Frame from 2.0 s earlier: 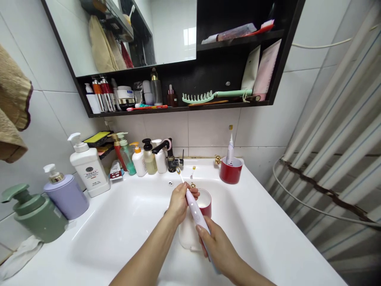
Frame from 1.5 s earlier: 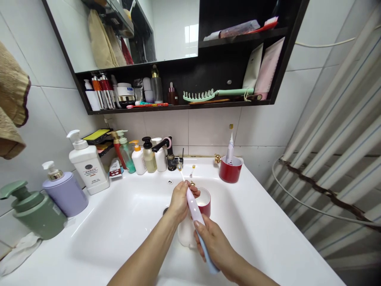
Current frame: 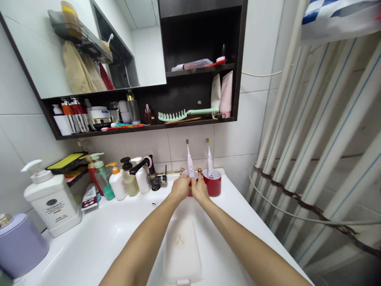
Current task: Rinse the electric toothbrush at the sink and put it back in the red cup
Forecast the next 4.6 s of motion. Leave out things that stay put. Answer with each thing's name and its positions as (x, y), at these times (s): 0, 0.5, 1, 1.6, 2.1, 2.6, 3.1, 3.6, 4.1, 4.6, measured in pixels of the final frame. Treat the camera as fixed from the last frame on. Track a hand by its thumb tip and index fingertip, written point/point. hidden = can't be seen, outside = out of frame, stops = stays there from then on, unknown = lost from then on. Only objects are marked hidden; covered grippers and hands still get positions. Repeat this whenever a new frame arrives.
pink cartoon-print electric toothbrush: (210, 165) (210, 165) (210, 165) (210, 165) (205, 209) (145, 235) (143, 263) (161, 256) stops
red cup with gold ornament: (213, 183) (213, 183) (213, 183) (210, 186) (212, 218) (181, 235) (184, 231) stops
small white toothbrush head: (208, 144) (208, 144) (208, 144) (208, 144) (202, 162) (139, 180) (152, 188) (153, 197) (151, 200) (150, 200)
left hand: (192, 184)/(193, 187) (185, 174)/(173, 156) (185, 181)/(179, 163) (176, 187)/(187, 211) (193, 205)/(191, 203) (156, 202)/(156, 201) (161, 206)/(164, 206) (161, 208)/(163, 208) (158, 209)/(159, 209) (156, 208)/(158, 208)
right hand: (194, 177)/(197, 172) (196, 174)/(203, 154) (199, 178)/(201, 160) (205, 178)/(210, 176) (212, 224)/(214, 222) (180, 247)/(182, 248) (173, 248)/(171, 244) (172, 254)/(175, 263) (170, 255)/(173, 263) (170, 258)/(172, 268)

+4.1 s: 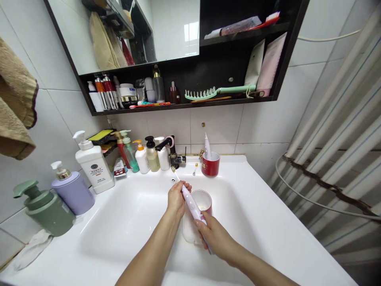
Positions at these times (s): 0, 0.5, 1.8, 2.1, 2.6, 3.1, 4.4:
pink cartoon-print electric toothbrush: (196, 214) (196, 215) (210, 206) (201, 221) (196, 220) (198, 219) (201, 214)
small white toothbrush head: (176, 174) (175, 174) hidden (192, 167) stops
small white toothbrush head: (196, 168) (196, 168) (196, 165) (176, 170) (177, 170) (175, 172) (182, 168)
left hand: (183, 182)/(184, 182) (180, 181)/(182, 182) (195, 173)/(194, 175) (180, 174)/(180, 179) (183, 175)/(183, 180) (183, 176)/(182, 181) (187, 177)/(191, 181)
right hand: (196, 218)/(199, 225) (197, 221)/(198, 228) (202, 213)/(201, 218) (197, 223)/(201, 233) (196, 221)/(199, 231) (196, 220)/(200, 231) (198, 214)/(198, 222)

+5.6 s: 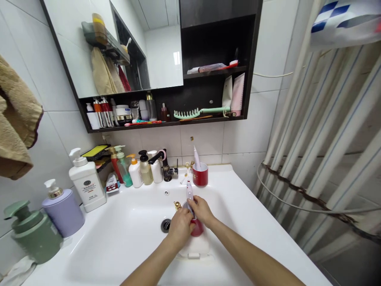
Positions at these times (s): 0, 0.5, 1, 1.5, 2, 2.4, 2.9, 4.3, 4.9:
plain pink and blue electric toothbrush: (197, 161) (197, 161) (197, 161) (197, 161) (195, 186) (204, 180) (201, 236) (198, 234) (201, 228)
pink cartoon-print electric toothbrush: (190, 200) (222, 177) (220, 168) (218, 161) stops
red cup with gold ornament: (201, 175) (201, 175) (201, 175) (204, 173) (202, 207) (197, 218) (197, 209) stops
red cup with gold ornament: (196, 223) (222, 197) (226, 178) (222, 174) stops
small white toothbrush head: (193, 142) (193, 142) (193, 142) (193, 142) (191, 161) (207, 149) (181, 186) (174, 187) (186, 176)
small white toothbrush head: (188, 172) (221, 149) (216, 145) (213, 141) stops
left hand: (192, 224)/(195, 223) (222, 198)/(223, 197) (225, 175)/(226, 176) (205, 175)/(205, 170) (197, 207)/(202, 207) (193, 224)/(197, 223) (188, 193)/(190, 196) (180, 193)/(182, 195) (188, 180)/(189, 183)
right hand: (189, 197)/(189, 203) (219, 176)/(216, 180) unknown

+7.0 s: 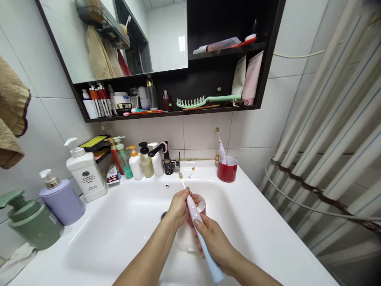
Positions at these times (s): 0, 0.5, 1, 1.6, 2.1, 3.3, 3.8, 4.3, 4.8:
plain pink and blue electric toothbrush: (201, 234) (200, 233) (198, 187) (204, 172) (207, 156) (204, 156) stops
pink cartoon-print electric toothbrush: (223, 156) (223, 156) (223, 156) (223, 156) (223, 156) (223, 156) (241, 168) (196, 192) (189, 208)
red cup with gold ornament: (199, 206) (199, 206) (198, 216) (205, 190) (206, 168) stops
red cup with gold ornament: (227, 169) (227, 169) (227, 169) (227, 169) (227, 169) (225, 172) (236, 185) (200, 216) (200, 207)
small white toothbrush head: (182, 180) (182, 179) (202, 152) (203, 145) (208, 132) (203, 134) stops
small white toothbrush head: (218, 133) (218, 133) (218, 133) (218, 133) (218, 133) (218, 133) (243, 139) (190, 161) (170, 162)
left hand: (190, 188)/(192, 194) (190, 187)/(191, 193) (192, 206)/(194, 199) (203, 191)/(205, 190) (206, 168)/(209, 166) (196, 157)/(208, 178) (212, 179)/(211, 184) (200, 189)/(199, 186) (186, 185)/(183, 187)
right hand: (194, 218)/(193, 225) (195, 217)/(193, 225) (196, 180)/(196, 183) (204, 171)/(202, 171) (210, 162)/(212, 156) (224, 148)/(222, 159) (234, 186)/(235, 184) (200, 220)/(200, 219) (198, 213)/(197, 199)

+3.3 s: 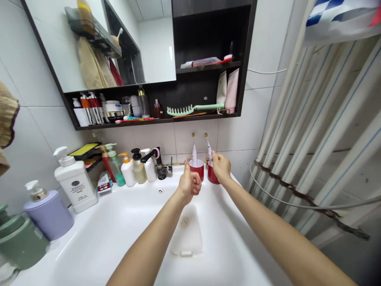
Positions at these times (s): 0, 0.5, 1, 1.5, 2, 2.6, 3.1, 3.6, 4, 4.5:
pink cartoon-print electric toothbrush: (210, 156) (227, 170) (187, 195) (180, 210) (180, 216) (179, 220) (184, 213) (182, 214) (182, 214) (186, 212)
red cup with gold ornament: (213, 174) (224, 186) (192, 218) (192, 210) stops
small white toothbrush head: (207, 138) (229, 144) (182, 166) (161, 168) (162, 180) (159, 182) (172, 176) (180, 174) stops
left hand: (185, 161)/(197, 181) (201, 181)/(201, 186) (190, 191)/(190, 189) (177, 188)/(175, 190) (169, 188)/(170, 189) (166, 190)/(167, 191) (175, 183)/(176, 185) (178, 178)/(178, 179) (180, 176)/(178, 176) (177, 180)/(176, 181)
right hand: (211, 152)/(210, 162) (221, 187)/(222, 185) (191, 222)/(192, 221) (189, 214)/(188, 201) (181, 223)/(182, 228) (179, 224)/(178, 229) (185, 220)/(181, 221) (184, 223)/(180, 220) (183, 225)/(180, 221) (187, 218)/(183, 216)

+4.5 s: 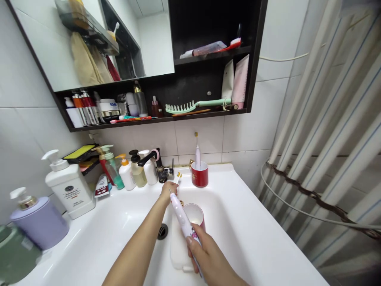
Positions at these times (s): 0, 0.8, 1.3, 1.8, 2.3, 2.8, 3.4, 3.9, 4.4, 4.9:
plain pink and blue electric toothbrush: (198, 161) (198, 161) (198, 161) (198, 161) (198, 161) (198, 161) (198, 161) (198, 161) (193, 200) (209, 207)
pink cartoon-print electric toothbrush: (186, 227) (177, 247) (179, 242) (178, 241) (192, 201) (193, 212) (232, 165) (233, 162) (229, 165) (229, 165)
red cup with gold ornament: (200, 175) (200, 175) (200, 175) (200, 175) (200, 175) (200, 175) (200, 175) (202, 176) (196, 226) (193, 230)
red cup with gold ornament: (195, 218) (195, 218) (195, 218) (195, 218) (195, 218) (198, 232) (233, 186) (229, 179) stops
small white toothbrush head: (179, 179) (158, 187) (163, 187) (161, 186) (190, 153) (191, 181) (234, 140) (233, 139) stops
small white toothbrush head: (196, 139) (196, 139) (196, 139) (196, 139) (196, 139) (196, 139) (196, 139) (196, 139) (192, 169) (205, 152)
left hand: (178, 185)/(177, 186) (162, 191)/(163, 195) (171, 194)/(172, 198) (170, 192)/(170, 197) (181, 208)/(181, 204) (191, 235)/(198, 234) (229, 183)/(234, 185) (200, 178)/(204, 177) (189, 231)/(196, 227) (187, 222)/(188, 215)
right hand: (186, 236)/(182, 231) (180, 242)/(181, 254) (179, 242)/(179, 245) (181, 239)/(179, 247) (190, 196)/(188, 194) (192, 205)/(192, 211) (227, 164)/(226, 164) (228, 158)/(226, 156) (189, 203)/(189, 204) (203, 199)/(199, 204)

